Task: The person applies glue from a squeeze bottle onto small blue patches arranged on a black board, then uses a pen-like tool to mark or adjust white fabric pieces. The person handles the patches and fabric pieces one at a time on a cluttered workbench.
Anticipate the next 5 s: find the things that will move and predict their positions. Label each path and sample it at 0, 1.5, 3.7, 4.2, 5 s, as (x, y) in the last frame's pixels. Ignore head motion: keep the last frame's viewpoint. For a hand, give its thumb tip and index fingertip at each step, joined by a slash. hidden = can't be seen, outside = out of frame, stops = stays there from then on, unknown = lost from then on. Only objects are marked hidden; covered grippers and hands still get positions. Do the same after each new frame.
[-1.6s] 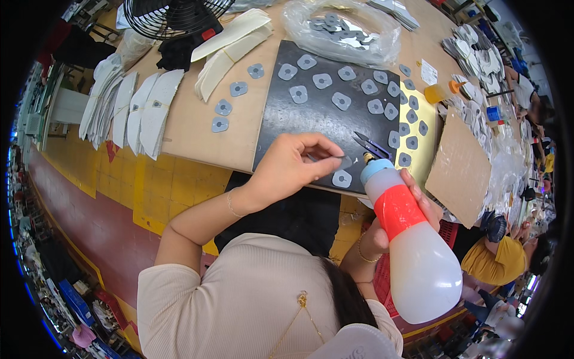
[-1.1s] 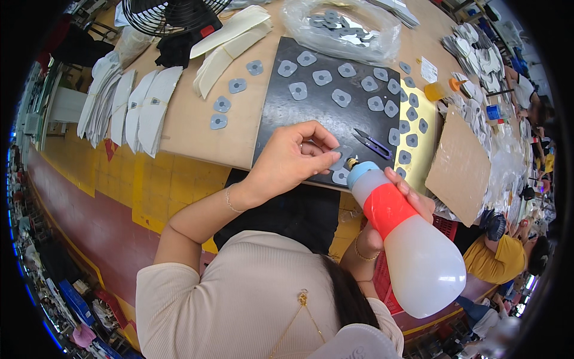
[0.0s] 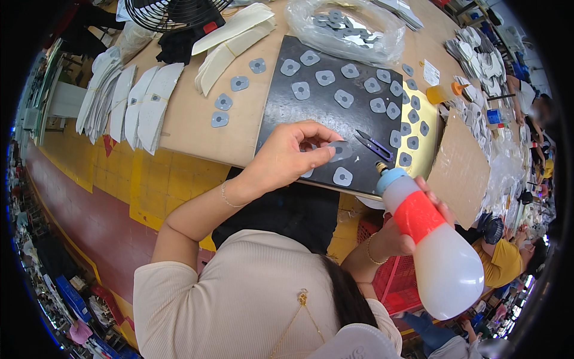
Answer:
glue squeeze bottle with red band: (432, 241) (427, 248) (430, 249) (409, 233) (415, 238)
small blue patch: (339, 150) (258, 96) stops
small blue patch: (307, 172) (307, 172) (330, 168) (335, 169) (331, 157)
left hand: (333, 155)/(338, 142) (251, 99)/(248, 69) (327, 172)/(325, 161) (332, 173)/(329, 162) (331, 164)/(331, 148)
right hand: (398, 253)/(445, 199) (396, 271)/(445, 209) (394, 271)/(445, 216) (359, 237)/(422, 195) (366, 250)/(422, 201)

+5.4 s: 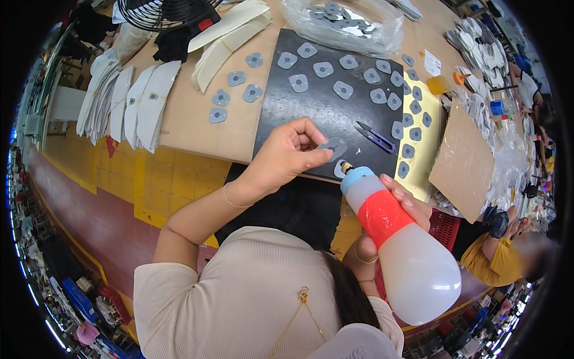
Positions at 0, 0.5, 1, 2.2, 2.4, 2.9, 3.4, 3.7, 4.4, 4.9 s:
glue squeeze bottle with red band: (401, 241) (392, 236) (407, 223) (409, 235) (406, 236) (415, 236) (402, 232) (409, 235) (406, 237) (387, 239)
small blue patch: (333, 148) (334, 150) (257, 120) (244, 120) stops
small blue patch: (341, 170) (341, 170) (341, 170) (343, 169) (343, 168) (337, 164) (335, 166) (334, 158) (329, 164) (333, 167)
left hand: (330, 156)/(322, 144) (334, 158)/(326, 145) (258, 124)/(253, 113) (343, 170)/(341, 164) (342, 170)/(340, 164) (338, 164)/(342, 160) (337, 169)/(340, 157) (334, 165)/(338, 155) (333, 168)/(337, 161) (334, 173)/(340, 166)
right hand: (350, 249)/(410, 198) (341, 233)/(403, 191) (360, 221)/(413, 183) (363, 237)/(415, 199) (356, 241)/(413, 200) (367, 235)/(426, 199) (351, 232)/(407, 189) (360, 240)/(414, 196) (359, 242)/(414, 197) (337, 238)/(398, 199)

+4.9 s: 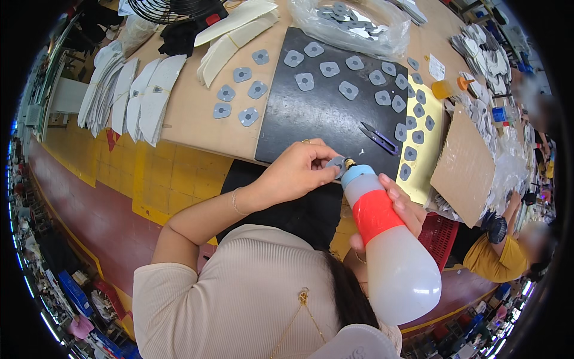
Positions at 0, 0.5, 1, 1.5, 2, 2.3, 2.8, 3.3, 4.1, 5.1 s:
glue squeeze bottle with red band: (390, 239) (463, 235) (460, 48) (436, 57) (448, 55) stops
small blue patch: (336, 166) (328, 153) (321, 131) (312, 126) (314, 125) (314, 125) (314, 126) (314, 126) (317, 127) hidden
left hand: (337, 172)/(343, 166) (327, 158)/(330, 150) (316, 137)/(316, 127) (314, 131)/(308, 110) (270, 118)/(273, 107) (277, 130)/(282, 136) (291, 151)/(285, 131) (290, 143)/(283, 121) (309, 121)/(306, 113) (263, 35)/(259, 34)
right hand: (340, 237)/(401, 199) (447, 236)/(475, 203) (475, 56)/(469, 38) (444, 47)/(445, 48) (350, 104)/(351, 90) (323, 149)/(329, 112) (322, 141)/(322, 116) (327, 138)/(326, 117) (339, 147)/(343, 125) (323, 169)/(333, 149)

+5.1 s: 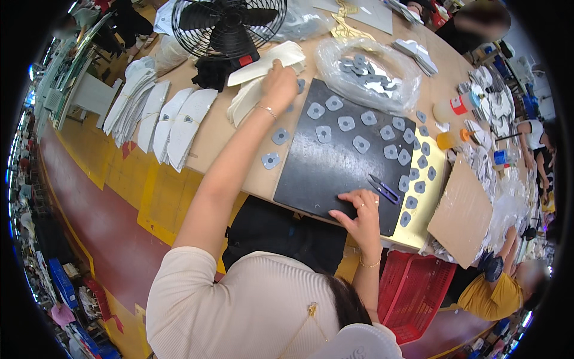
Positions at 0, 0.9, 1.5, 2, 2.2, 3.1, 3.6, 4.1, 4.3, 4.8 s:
stack of white fabric pieces: (152, 115) (152, 115) (148, 114) (149, 181) (287, 208) (256, 135) (320, 192) (312, 200) (313, 205) (334, 214)
rubber band: hidden hidden (154, 112) (220, 160) (279, 199) (325, 232) (404, 218) (438, 165) (451, 157) (442, 158)
left hand: (292, 82)/(289, 80) (152, 121)/(144, 126) (154, 112)/(136, 107) (160, 188)/(169, 127) (267, 197)/(287, 165) (204, 99)/(241, 73) (277, 183)/(328, 162) (294, 187)/(319, 180) (296, 196)/(318, 188) (336, 224)/(350, 204)
right hand: (333, 214)/(344, 198) (338, 206)/(344, 200) (340, 202)/(344, 199) (285, 206)/(286, 185) (302, 215)/(306, 191) (347, 243)/(349, 240) (416, 221)/(417, 218) (449, 166)/(449, 165) (457, 156)/(460, 155) (398, 219)/(386, 164)

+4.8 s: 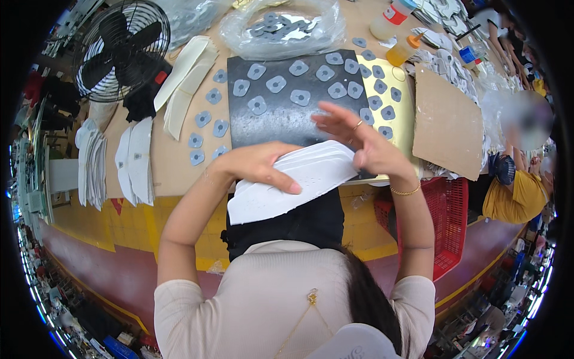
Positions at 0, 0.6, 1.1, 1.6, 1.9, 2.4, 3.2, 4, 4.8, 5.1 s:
small blue patch: (240, 87) (240, 87) (240, 87) (240, 87) (240, 87) (240, 87) (242, 90) (288, 161) stops
stack of white fabric pieces: (294, 181) (295, 156) (286, 148) (285, 152) (286, 159) (264, 39) (260, 47) (251, 49) stops
white fabric piece with cutout: hidden hidden hidden hidden hidden hidden hidden (261, 39) (286, 16) (295, 7)
left hand: (298, 192)/(312, 163) (271, 171)/(268, 141) (266, 168)/(254, 133) (267, 173)/(255, 140) (268, 178)/(260, 144) (240, 36)/(228, 32) (240, 101)/(241, 83) (289, 178)/(287, 143) (266, 84)/(245, 60) (275, 77)/(268, 65)
right hand: (357, 161)/(325, 106) (336, 157)/(336, 136) (324, 150)/(327, 127) (304, 168)/(309, 128) (308, 174)/(310, 135) (285, 26)/(294, 25) (286, 43)/(287, 32) (274, 39)/(268, 32) (295, 5)/outside outside

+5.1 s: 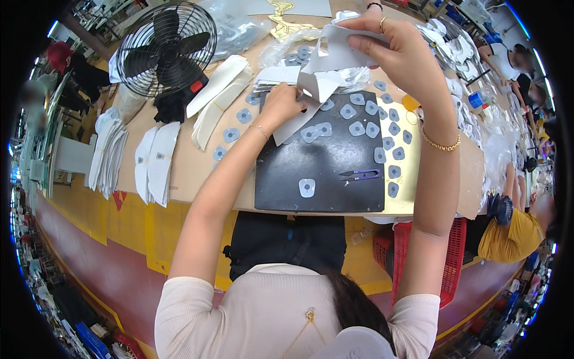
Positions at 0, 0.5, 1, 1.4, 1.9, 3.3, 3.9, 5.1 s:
stack of white fabric pieces: (285, 78) (285, 78) (285, 78) (285, 78) (285, 78) (305, 75) stops
white fabric piece with cutout: (336, 49) (356, 48) (305, 144) (365, 185) (361, 189) (352, 184) (352, 184) (362, 188)
white fabric piece with cutout: (303, 106) (300, 88) (288, 64) (261, 36) (302, 38) (303, 71) stops
left hand: (302, 107)/(297, 96) (298, 70)/(298, 72) (283, 38)/(283, 39) (237, 21)/(244, 18) (285, 31)/(295, 18) (258, 76)/(257, 77) (274, 119)/(269, 109) (305, 202)/(304, 180)
right hand: (352, 39)/(342, 26) (379, 44)/(367, 26) (349, 193)/(328, 182) (382, 195)/(381, 182) (380, 200)/(383, 188) (310, 105)/(310, 98) (279, 87)/(282, 82) (372, 204)/(385, 189)

